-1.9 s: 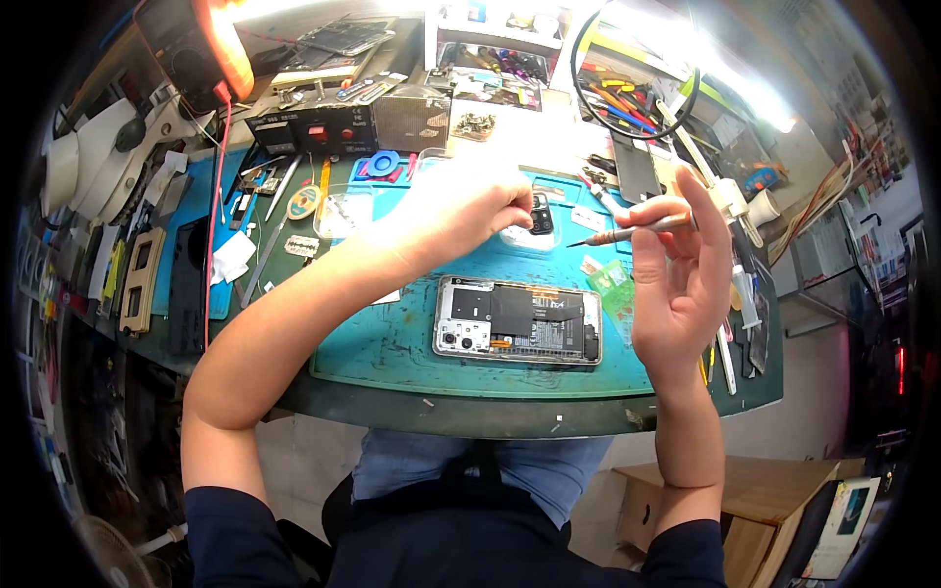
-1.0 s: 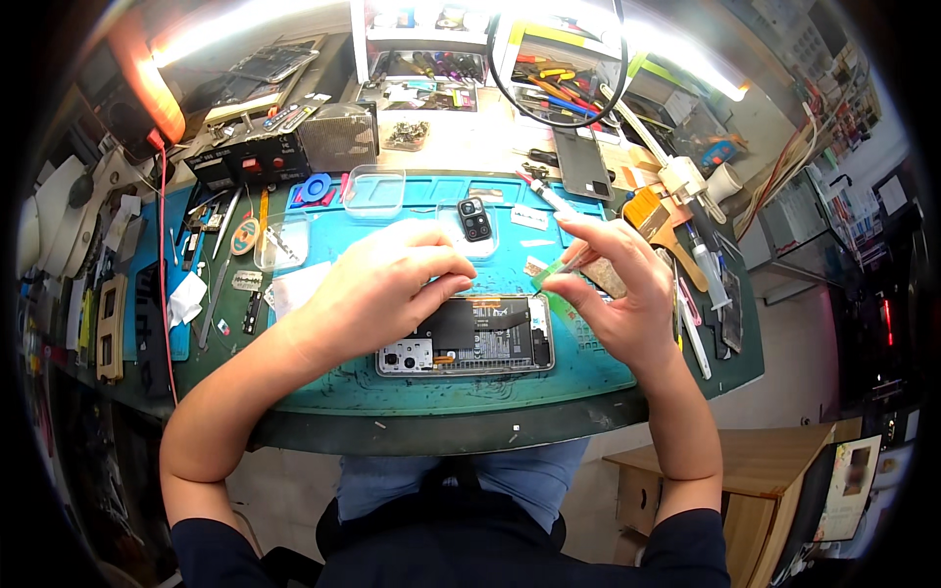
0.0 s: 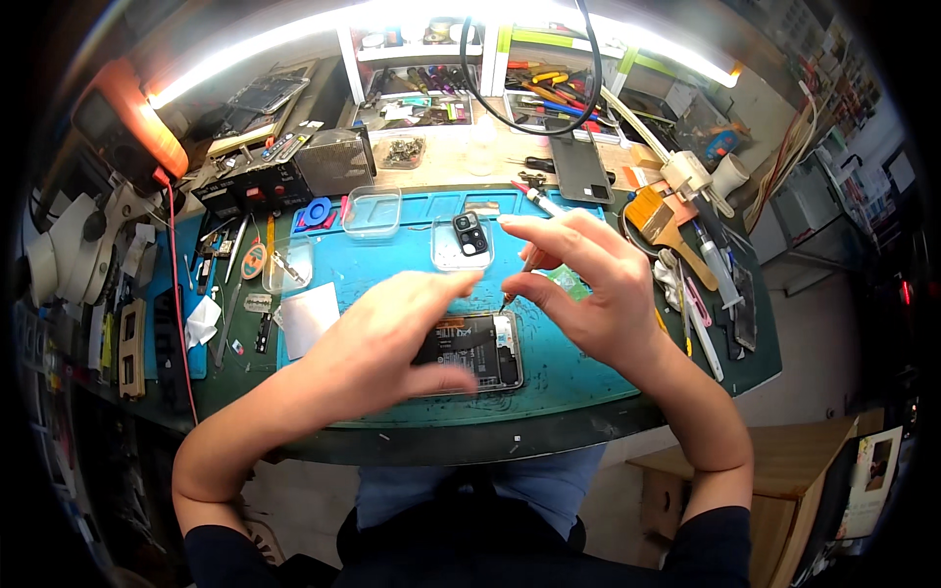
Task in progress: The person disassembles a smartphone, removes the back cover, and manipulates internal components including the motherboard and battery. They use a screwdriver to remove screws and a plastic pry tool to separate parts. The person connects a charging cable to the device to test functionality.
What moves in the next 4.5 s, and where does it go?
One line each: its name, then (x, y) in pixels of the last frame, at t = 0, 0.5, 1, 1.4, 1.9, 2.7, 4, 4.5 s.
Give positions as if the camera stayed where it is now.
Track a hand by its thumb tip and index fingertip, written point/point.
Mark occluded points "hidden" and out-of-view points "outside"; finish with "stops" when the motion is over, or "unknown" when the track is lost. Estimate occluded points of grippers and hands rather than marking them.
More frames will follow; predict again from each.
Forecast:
precision screwdriver: (519, 282) (518, 274) (517, 265) (515, 267) (542, 269) (525, 290) stops
left hand: (461, 364)/(479, 273) (515, 295)/(505, 249) (515, 310)/(523, 256) (514, 313)/(511, 272) (468, 271)/(463, 263) (495, 308)/(497, 291) (524, 315)/(536, 252) (523, 330)/(521, 276)
right hand: (524, 269)/(504, 220) (504, 274)/(481, 214) (521, 280)/(490, 209) (525, 272)/(494, 207) (546, 260)/(543, 186) (534, 279)/(508, 234) (532, 293)/(499, 241) (530, 298)/(502, 230)

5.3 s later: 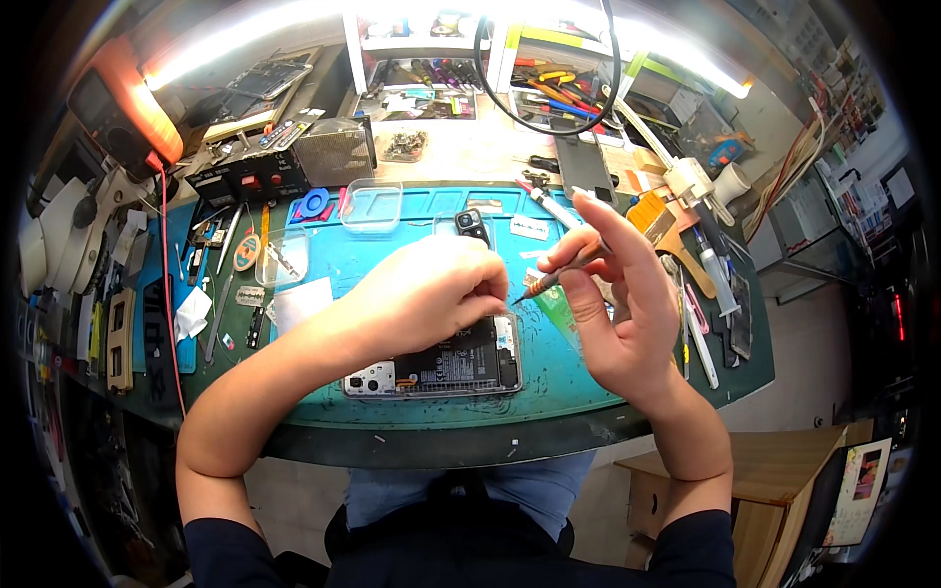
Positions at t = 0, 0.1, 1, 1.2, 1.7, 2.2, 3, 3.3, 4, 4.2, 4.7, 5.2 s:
precision screwdriver: (559, 275) (550, 291) (528, 310) (529, 307) (529, 301) (539, 297) (518, 322) (525, 329) (523, 317) (522, 311) (527, 313) (554, 315)
left hand: (493, 312)/(487, 295) (476, 278)/(470, 266) (523, 339)/(549, 258) (527, 335)/(528, 280) (520, 337)/(504, 304) (515, 349)/(498, 319) (444, 243)/(449, 230) (477, 273)/(488, 253) (497, 343)/(526, 241) (510, 354)/(534, 248) (512, 354)/(500, 320) (436, 225)/(437, 215)
right hand: (565, 270)/(566, 197) (549, 287)/(537, 216) (525, 328)/(502, 274) (541, 310)/(511, 249) (532, 315)/(502, 248) (544, 304)/(520, 236) (516, 328)/(492, 279) (521, 333)/(499, 290) (539, 320)/(494, 267) (524, 323)/(494, 262) (531, 319)/(500, 256) (558, 307)/(563, 233)

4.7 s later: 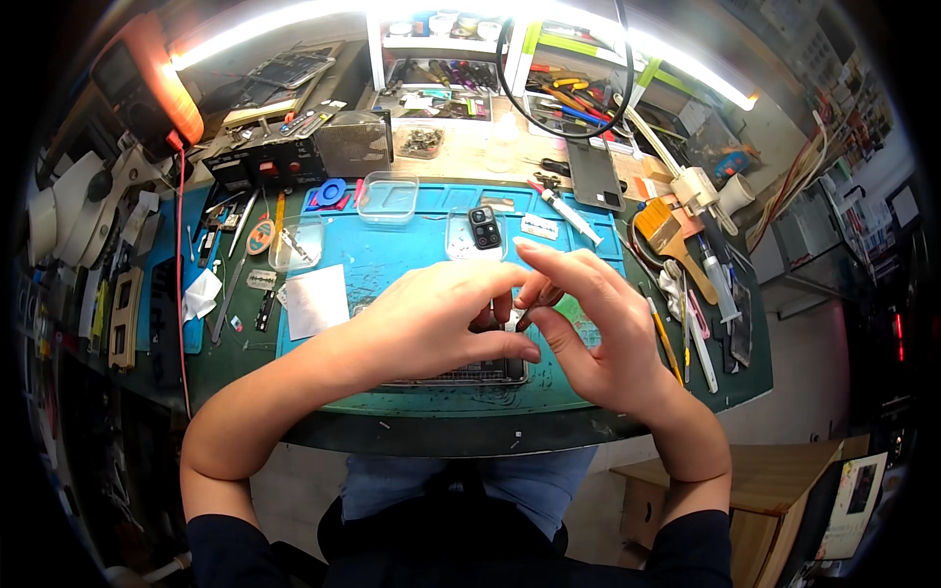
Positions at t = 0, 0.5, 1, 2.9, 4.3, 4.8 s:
precision screwdriver: (537, 304) (563, 307) (542, 347) (531, 357) (542, 355) (533, 376)
left hand: (519, 347)/(509, 314) (449, 219)/(451, 209) (458, 224)/(460, 214) (521, 393)/(557, 301) (495, 378)/(494, 369) (497, 374)/(503, 354)
right hand: (540, 311)/(514, 247) (566, 300)/(574, 228) (540, 351)/(523, 290) (537, 369)/(508, 320) (552, 354)/(525, 309) (551, 389)/(529, 359)

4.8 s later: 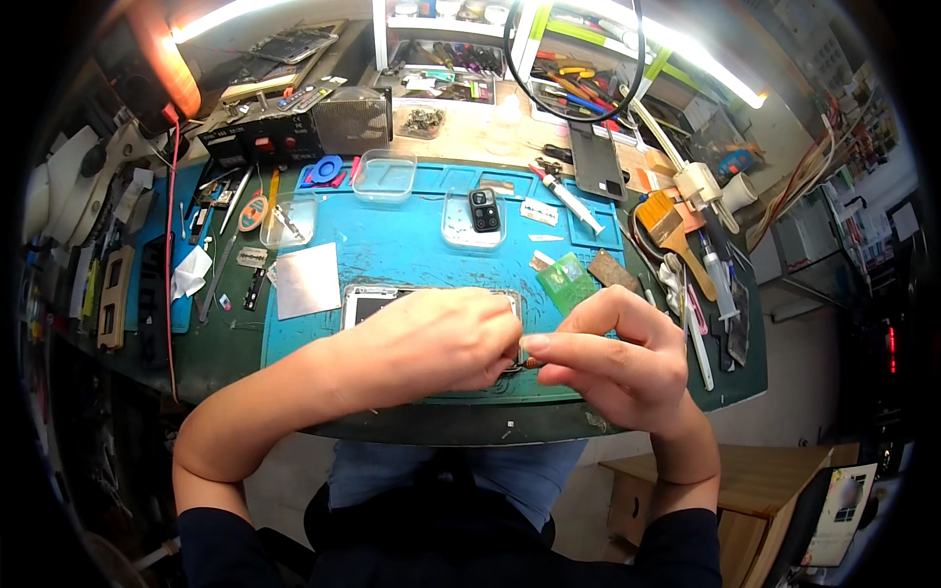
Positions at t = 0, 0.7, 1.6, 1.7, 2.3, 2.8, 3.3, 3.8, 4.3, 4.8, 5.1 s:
smartphone with back cover removed: (376, 304) (376, 304) (376, 304) (376, 304) (376, 304) (376, 304) (427, 332) (433, 301) (432, 267) (434, 270) (440, 275)
precision screwdriver: (529, 363) (549, 354) (545, 355) (551, 354) (642, 282) (614, 249) (622, 257) (631, 264) (639, 272) stops
left hand: (491, 361)/(498, 340) (475, 271)/(505, 236) (536, 364)/(571, 284) (540, 381)/(561, 302) (485, 272)/(473, 262) (423, 216)/(436, 180) (379, 362)/(392, 264) (388, 299)/(399, 229) (384, 222)/(407, 210) (351, 190)/(405, 209) (370, 239)/(401, 218)
right hand: (548, 378)/(526, 345) (550, 362)/(517, 319) (551, 351)/(523, 300) (550, 350)/(522, 294) (621, 279)/(664, 205) (601, 250)/(606, 218) (589, 214)/(596, 191) (583, 205)/(592, 200) (583, 202)/(585, 202) (535, 194)/(530, 178) (476, 258)/(470, 257)

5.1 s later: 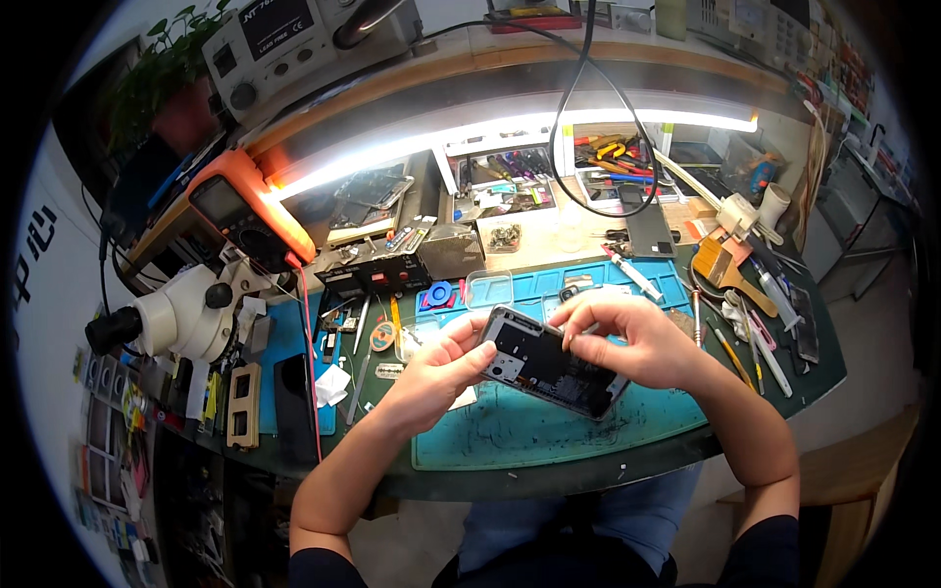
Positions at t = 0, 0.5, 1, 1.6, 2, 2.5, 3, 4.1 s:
smartphone with back cover removed: (551, 365) (563, 375) (556, 378) (549, 379) (555, 393) (552, 384) (549, 370) (542, 374)
left hand: (491, 346)/(509, 324) (503, 354)/(509, 333) (511, 360)/(512, 339) (513, 366)/(513, 340) (502, 374)/(502, 352) (486, 355)/(494, 350) (478, 326)/(482, 309) (495, 340)/(493, 333)
right hand: (573, 345)/(569, 345) (571, 337)/(560, 319) (553, 346)/(552, 329) (552, 351)/(545, 338) (621, 287)/(622, 279) (615, 259)/(617, 252) (560, 351)/(548, 333) (554, 359)/(546, 345)

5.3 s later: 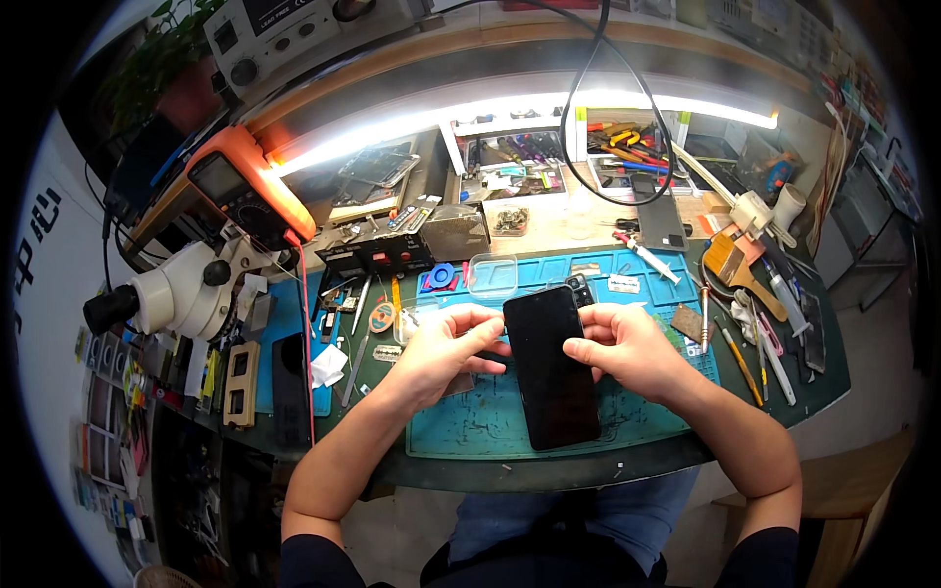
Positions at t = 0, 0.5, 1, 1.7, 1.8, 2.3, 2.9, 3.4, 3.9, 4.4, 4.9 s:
smartphone with back cover removed: (551, 367) (553, 371) (590, 336) (600, 290) (580, 284) (493, 326) (500, 333) (516, 344) (528, 354) stops
double-edge razor blade: (623, 284) (623, 284) (623, 284) (623, 284) (623, 284) (623, 284) (615, 284) (606, 272) (577, 317) (580, 314) (578, 327)
left hand: (501, 323)/(504, 324) (499, 331)/(505, 326) (503, 332)/(512, 326) (549, 290)/(555, 281) (539, 315)/(542, 293) (466, 295)/(441, 238) (487, 296)/(473, 252) (508, 330)/(489, 281) (529, 345)/(510, 278) (529, 342)/(510, 274) (533, 348)/(512, 284)
right hand: (562, 348)/(558, 337) (564, 352)/(560, 340) (605, 303)/(597, 295) (626, 268)/(612, 258) (617, 275)/(599, 261) (634, 301)/(640, 294) (620, 286)/(627, 276) (616, 277)/(616, 268) (595, 328)/(584, 304) (589, 328)/(579, 309) (587, 351)/(577, 333)

